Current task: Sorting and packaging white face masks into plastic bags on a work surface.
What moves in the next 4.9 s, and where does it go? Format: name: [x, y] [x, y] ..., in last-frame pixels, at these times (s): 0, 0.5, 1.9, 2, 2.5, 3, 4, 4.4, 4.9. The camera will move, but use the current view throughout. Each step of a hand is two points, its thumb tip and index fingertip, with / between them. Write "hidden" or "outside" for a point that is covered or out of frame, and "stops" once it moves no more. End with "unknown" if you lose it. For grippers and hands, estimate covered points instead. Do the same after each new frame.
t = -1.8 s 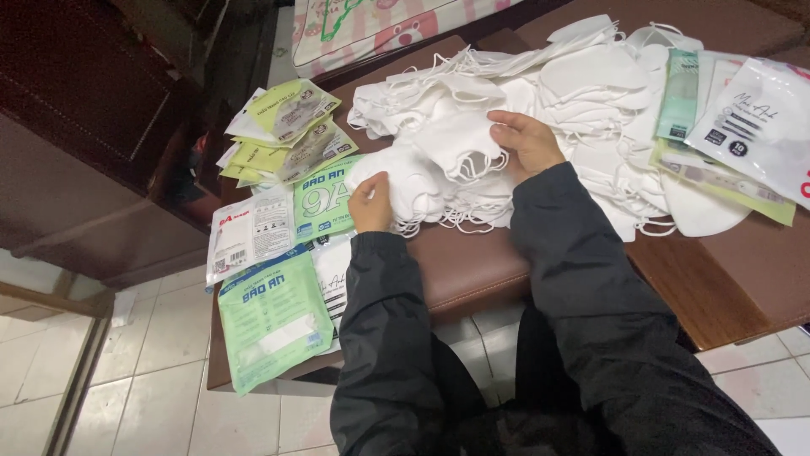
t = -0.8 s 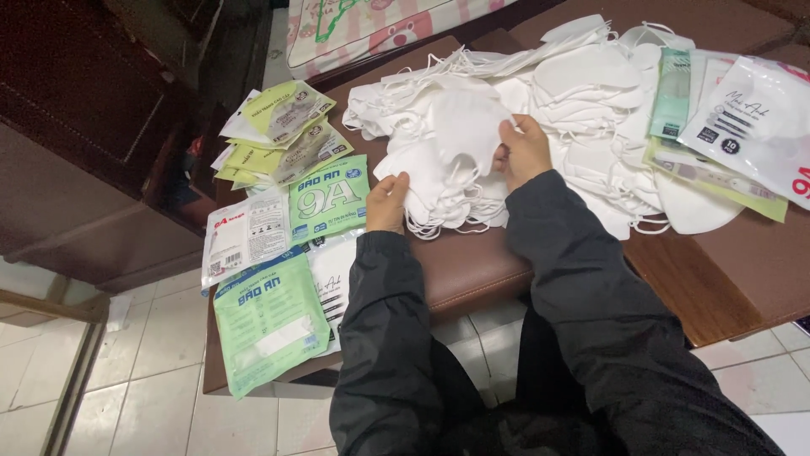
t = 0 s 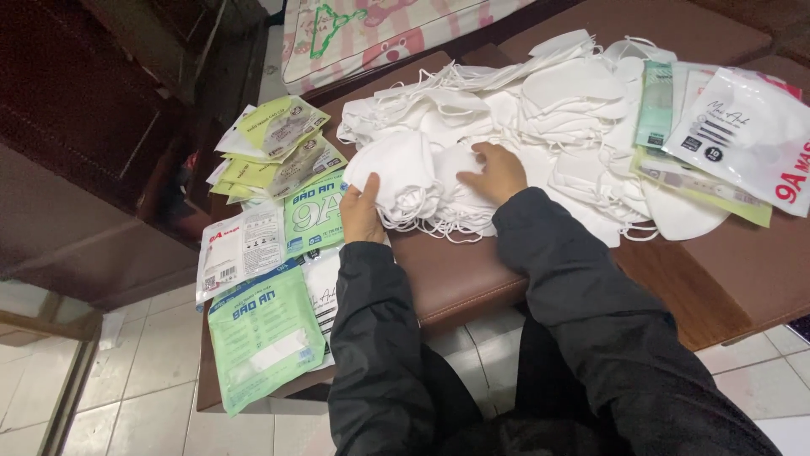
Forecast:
white face mask: [458, 171] [456, 144] hidden hidden hidden hidden hidden hidden hidden
white face mask: hidden hidden [448, 178] [450, 170] [450, 124] [395, 174] hidden hidden hidden
white face mask: hidden hidden hidden hidden hidden hidden [462, 175] [462, 175] [466, 153]
left hand: [375, 173]/[371, 173] [382, 186]/[350, 160] [374, 178]/[368, 181] [375, 178]/[368, 181] [370, 184]/[371, 182] [378, 178]/[369, 179] [373, 186]/[344, 173] [375, 194]/[379, 183] [371, 182]/[375, 180]
right hand: [460, 170]/[475, 149] [481, 147]/[485, 139] [451, 174]/[454, 164] [461, 160]/[462, 153] [479, 124]/[485, 119] [445, 158]/[447, 151] [470, 176]/[488, 147] [479, 169]/[486, 158] [488, 127]/[495, 122]

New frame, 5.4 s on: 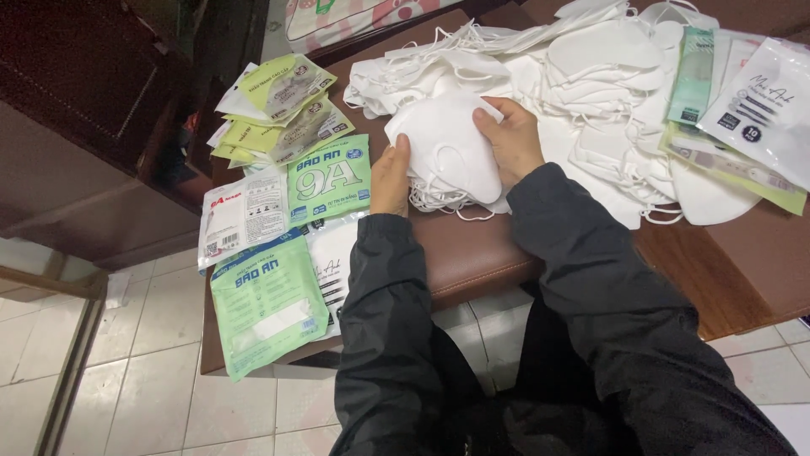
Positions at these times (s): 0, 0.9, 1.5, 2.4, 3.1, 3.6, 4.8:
stack of white face masks: [433, 158] [437, 157] [395, 143] [429, 147] [399, 146] [405, 148] [426, 147]
white face mask: [445, 142] [439, 150] [395, 136] hidden hidden hidden hidden
white face mask: hidden hidden [481, 144] [429, 130] [399, 138] hidden hidden
white face mask: hidden hidden hidden hidden [480, 143] [480, 104] hidden
left hand: [399, 136]/[409, 134] [424, 146]/[418, 143] [362, 144]/[359, 146] [421, 133]/[405, 135] [372, 146]/[364, 150] [388, 139]/[379, 143] [408, 139]/[404, 141]
right hand: [477, 110]/[479, 99] [473, 110]/[472, 105] [491, 147]/[507, 123] [453, 129]/[471, 106] [493, 136]/[502, 125] [499, 103]/[502, 101] [521, 94]/[522, 94]

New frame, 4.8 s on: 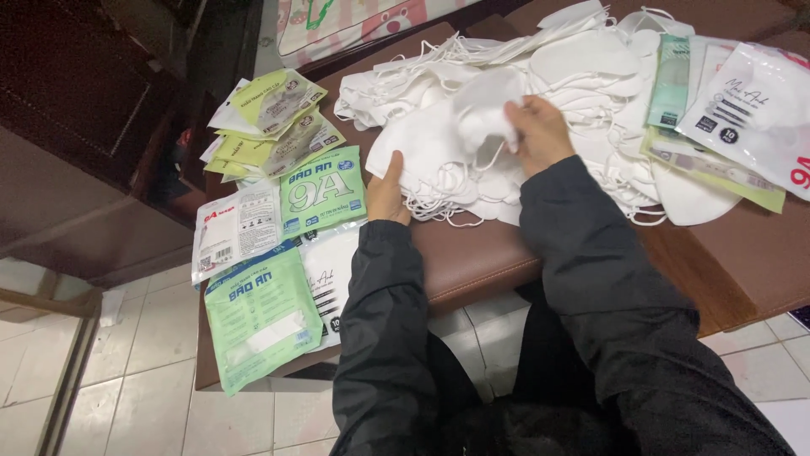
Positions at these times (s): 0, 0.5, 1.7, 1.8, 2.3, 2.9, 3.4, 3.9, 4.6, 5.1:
stack of white face masks: [415, 157] [424, 163] [389, 164] [392, 164] [358, 157] [388, 162] [404, 175] [384, 160] [379, 165] [419, 150]
white face mask: [485, 109] [427, 153] hidden hidden hidden hidden hidden hidden hidden hidden
white face mask: hidden hidden hidden hidden [432, 165] [464, 116] [427, 132] [384, 150] hidden hidden
white face mask: hidden hidden hidden hidden hidden hidden hidden [441, 166] [450, 149] [422, 140]
left hand: [397, 150]/[393, 152] [403, 153]/[373, 158] [370, 168]/[374, 155] [371, 168]/[371, 154] [337, 175]/[330, 164] [364, 151]/[368, 155] [351, 140]/[383, 155] [365, 167]/[337, 144] [364, 170]/[365, 158] [403, 153]/[400, 157]
right hand: [505, 104]/[507, 103] [473, 136]/[477, 125] [514, 121]/[530, 94] [508, 120]/[515, 102] [442, 176]/[451, 142] [480, 116]/[481, 105] [463, 126]/[451, 116] [453, 180]/[450, 161] [467, 132]/[466, 127] [411, 176]/[407, 159]

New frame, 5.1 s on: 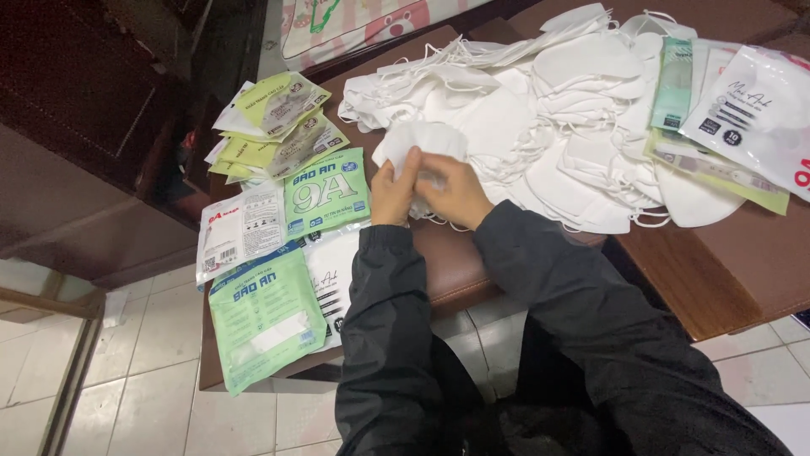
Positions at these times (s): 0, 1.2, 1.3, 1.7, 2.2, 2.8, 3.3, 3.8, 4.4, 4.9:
stack of white face masks: [421, 152] [414, 169] [409, 167] [418, 168] [416, 165] [417, 166] [418, 167] [414, 165] [413, 165] [407, 162]
white face mask: [496, 124] [494, 114] [496, 96] [421, 147] hidden hidden hidden hidden hidden hidden
white face mask: hidden hidden hidden hidden [491, 129] [491, 129] [489, 129] [500, 97] [414, 153] hidden
left hand: [405, 155]/[403, 159] [385, 157]/[383, 161] [380, 156]/[378, 160] [397, 144]/[395, 156] [400, 157]/[392, 158] [398, 158]/[389, 161] [399, 159]/[390, 161] [397, 157]/[387, 160] [396, 158]/[384, 160] [388, 159]/[378, 159]
right hand: [413, 177]/[409, 160] [519, 119]/[525, 105] [521, 104]/[530, 92] [448, 146]/[457, 136] [511, 138]/[526, 112] [514, 138]/[522, 123] [505, 141]/[516, 133] [526, 97]/[533, 94] [470, 132]/[473, 130] [508, 134]/[517, 125]

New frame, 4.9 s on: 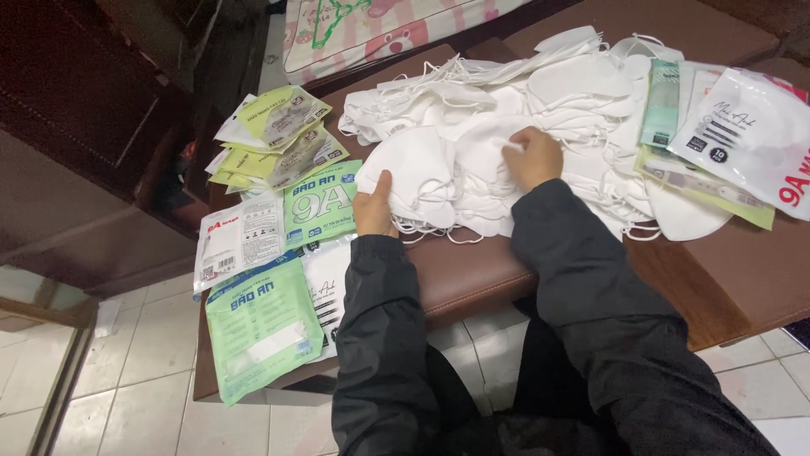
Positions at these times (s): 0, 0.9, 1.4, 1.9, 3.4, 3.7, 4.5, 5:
white face mask: [489, 146] [414, 166] hidden hidden hidden hidden hidden hidden
white face mask: hidden [492, 149] [491, 136] [485, 123] [419, 166] hidden hidden hidden
white face mask: hidden hidden hidden hidden hidden [485, 138] [422, 152] [416, 161]
left hand: [389, 171]/[379, 171] [401, 167]/[388, 171] [399, 162]/[379, 177] [393, 167]/[381, 176] [406, 168]/[395, 172] [396, 158]/[395, 165] [405, 155]/[392, 156] [413, 165]/[392, 160]
right hand: [505, 149]/[514, 140] [506, 156]/[521, 133] [516, 153]/[521, 136] [504, 126]/[513, 109] [478, 145]/[479, 140] [502, 157]/[524, 133] [472, 141]/[472, 139] [496, 155]/[518, 134]

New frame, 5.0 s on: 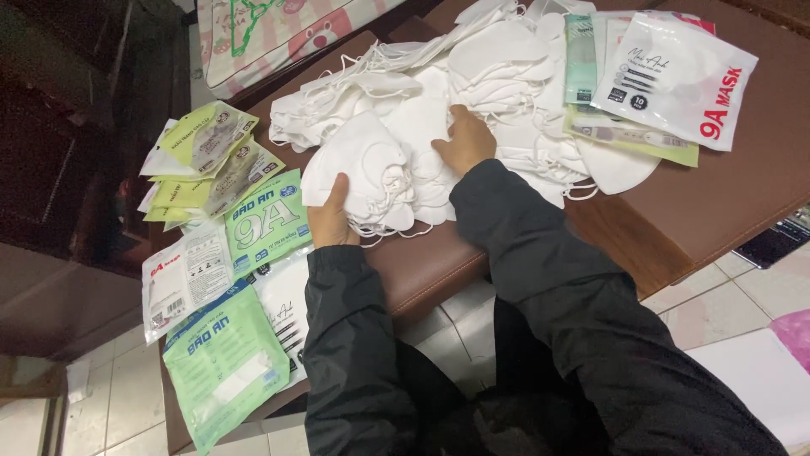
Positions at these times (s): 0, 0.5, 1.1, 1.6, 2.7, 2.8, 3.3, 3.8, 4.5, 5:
stack of white face masks: [358, 175] [356, 174] [373, 170] [367, 171] [402, 165] [404, 166] [390, 169] [353, 151] [363, 155] [363, 153]
white face mask: [420, 124] [417, 82] [363, 146] hidden hidden hidden hidden hidden hidden hidden
left hand: [347, 170]/[326, 167] [340, 174]/[328, 169] [357, 164]/[307, 159] [350, 176]/[342, 170] [428, 204]/[382, 147] [428, 196]/[383, 152] [418, 182]/[383, 170] [374, 149]/[363, 145] [366, 156]/[375, 143] [366, 156]/[376, 146]
right hand: [435, 139]/[453, 113] [447, 91]/[451, 88] [415, 130]/[419, 125] [383, 157]/[374, 109] [412, 178]/[410, 138] [410, 181]/[407, 143] [411, 180]/[409, 157] [415, 157]/[407, 130] [414, 150]/[405, 135] [411, 148]/[415, 108]

